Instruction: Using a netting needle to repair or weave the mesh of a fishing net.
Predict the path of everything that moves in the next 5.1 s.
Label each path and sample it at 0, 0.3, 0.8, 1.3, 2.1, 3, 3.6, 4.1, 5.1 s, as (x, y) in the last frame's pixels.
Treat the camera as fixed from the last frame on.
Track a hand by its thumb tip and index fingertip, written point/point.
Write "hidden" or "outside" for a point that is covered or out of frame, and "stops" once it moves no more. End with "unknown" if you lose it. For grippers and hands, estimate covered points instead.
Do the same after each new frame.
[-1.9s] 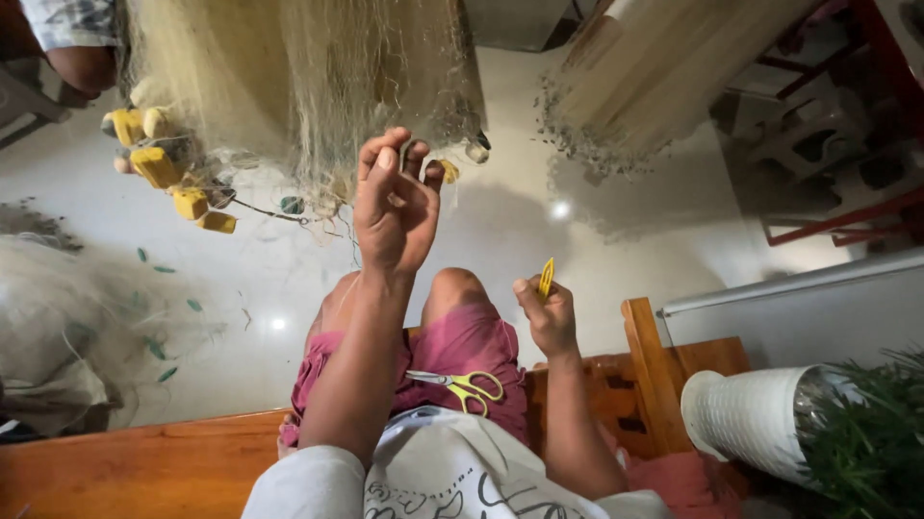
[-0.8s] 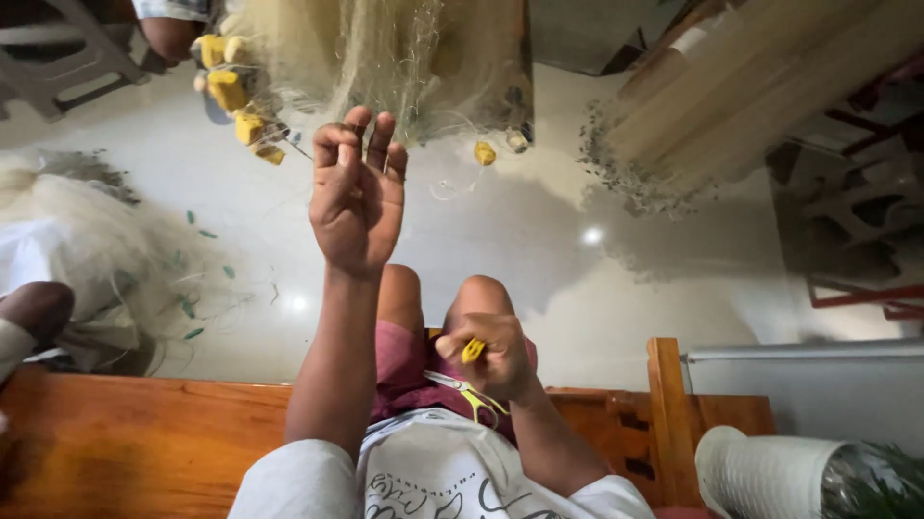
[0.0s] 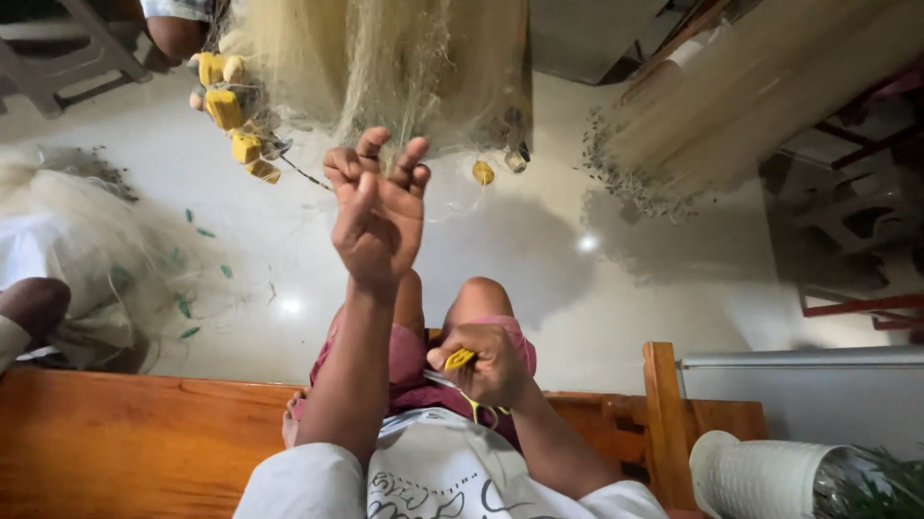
yellow netting needle: (461, 359) (454, 412) (522, 220) (476, 153) (500, 261) (543, 206) (437, 311) (484, 344) (533, 379)
fishing net with yellow floats: (375, 75) (369, 90) (371, 106) (363, 97) (379, 100) (367, 109) (377, 115) (380, 116) (361, 116)
left hand: (365, 178)/(352, 174) (429, 211)/(389, 199) (453, 215)/(397, 206) (454, 218)/(400, 192) (413, 201)/(369, 173) (402, 193)/(388, 186) (423, 194)/(396, 188) (425, 205)/(395, 201) (435, 225)/(395, 221)
right hand: (429, 357)/(438, 366) (419, 394)/(452, 398) (561, 236)/(557, 220) (444, 186)/(436, 121) (521, 281)/(513, 277) (513, 223)/(504, 240) (441, 309)/(414, 280) (465, 334)/(447, 322) (479, 354)/(467, 351)

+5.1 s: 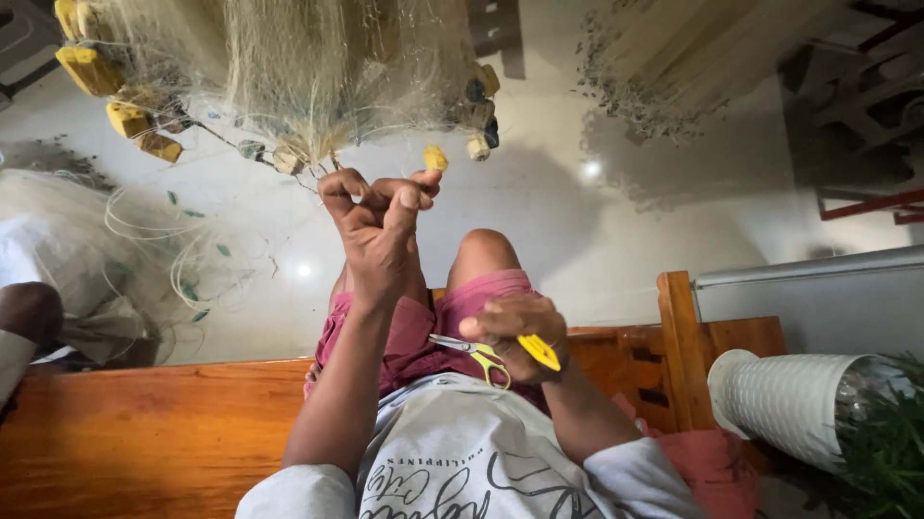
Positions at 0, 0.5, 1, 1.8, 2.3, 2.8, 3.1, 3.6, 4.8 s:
yellow netting needle: (536, 349) (476, 230) (443, 65) outside (551, 294) (464, 294) (425, 290) (433, 272) (745, 157)
fishing net with yellow floats: (296, 69) (259, 45) (263, 0) (317, 30) (323, 73) (309, 56) (276, 28) outside (276, 61)
left hand: (408, 191)/(362, 191) (381, 138)/(354, 141) (376, 82)/(354, 89) (386, 87)/(373, 93) (390, 145)/(381, 151) (300, 179)/(306, 180) (283, 170)/(291, 163) (320, 138)/(322, 136) (394, 164)/(336, 161)
right hand: (474, 329)/(461, 327) (489, 233)/(496, 223) (461, 42)/(461, 26) outside (522, 295)/(510, 282) (437, 289)/(429, 285) (401, 286)/(388, 287) (411, 271)/(400, 273) (636, 225)/(633, 212)

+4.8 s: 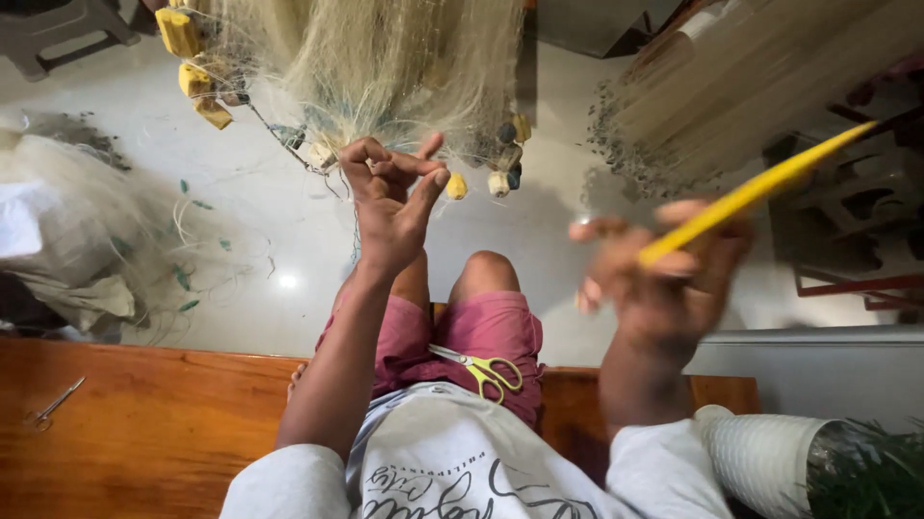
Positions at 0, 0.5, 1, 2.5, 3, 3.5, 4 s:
yellow netting needle: (751, 195) (475, 127) (424, 184) (457, 163) (463, 212) (455, 309) (493, 334)
fishing net with yellow floats: (361, 72) (350, 68) (374, 63) (383, 73) (355, 71) (358, 70) (385, 84)
left hand: (442, 173)/(393, 163) (460, 205)/(403, 173) (474, 181)/(427, 154) (409, 179)/(408, 166) (423, 169)/(396, 159) (433, 171)/(407, 164) (428, 189)/(401, 179)
right hand: (658, 242)/(654, 233) (487, 119)/(488, 102) (410, 182)/(407, 177) (461, 182)/(459, 148) (458, 221)/(451, 204) (443, 299)/(420, 275) (467, 322)/(449, 306)

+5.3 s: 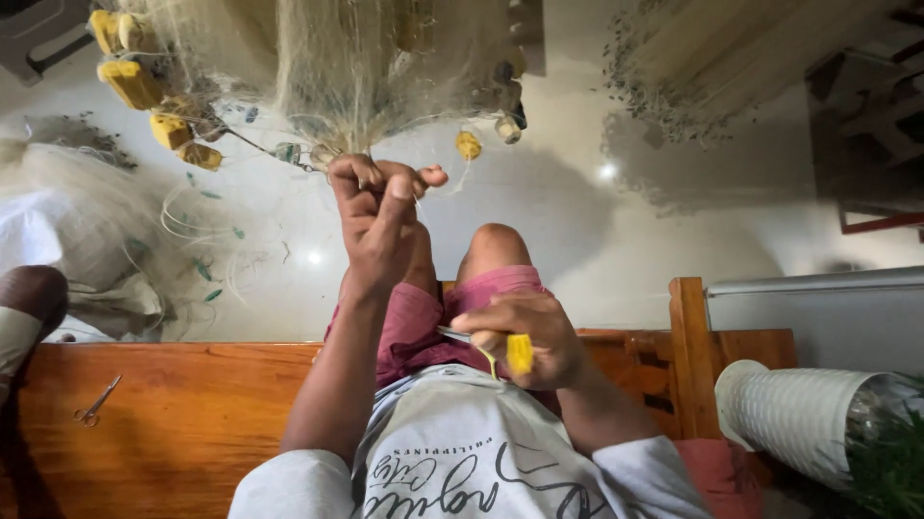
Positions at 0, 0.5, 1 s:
yellow netting needle: (520, 352) (455, 215) (451, 69)
fishing net with yellow floats: (329, 69) (297, 40) outside
left hand: (400, 182)/(371, 185) (359, 134)/(360, 133) (346, 77)/(376, 90)
right hand: (476, 345)/(453, 325) (471, 210)/(492, 204) (457, 54)/(466, 51)

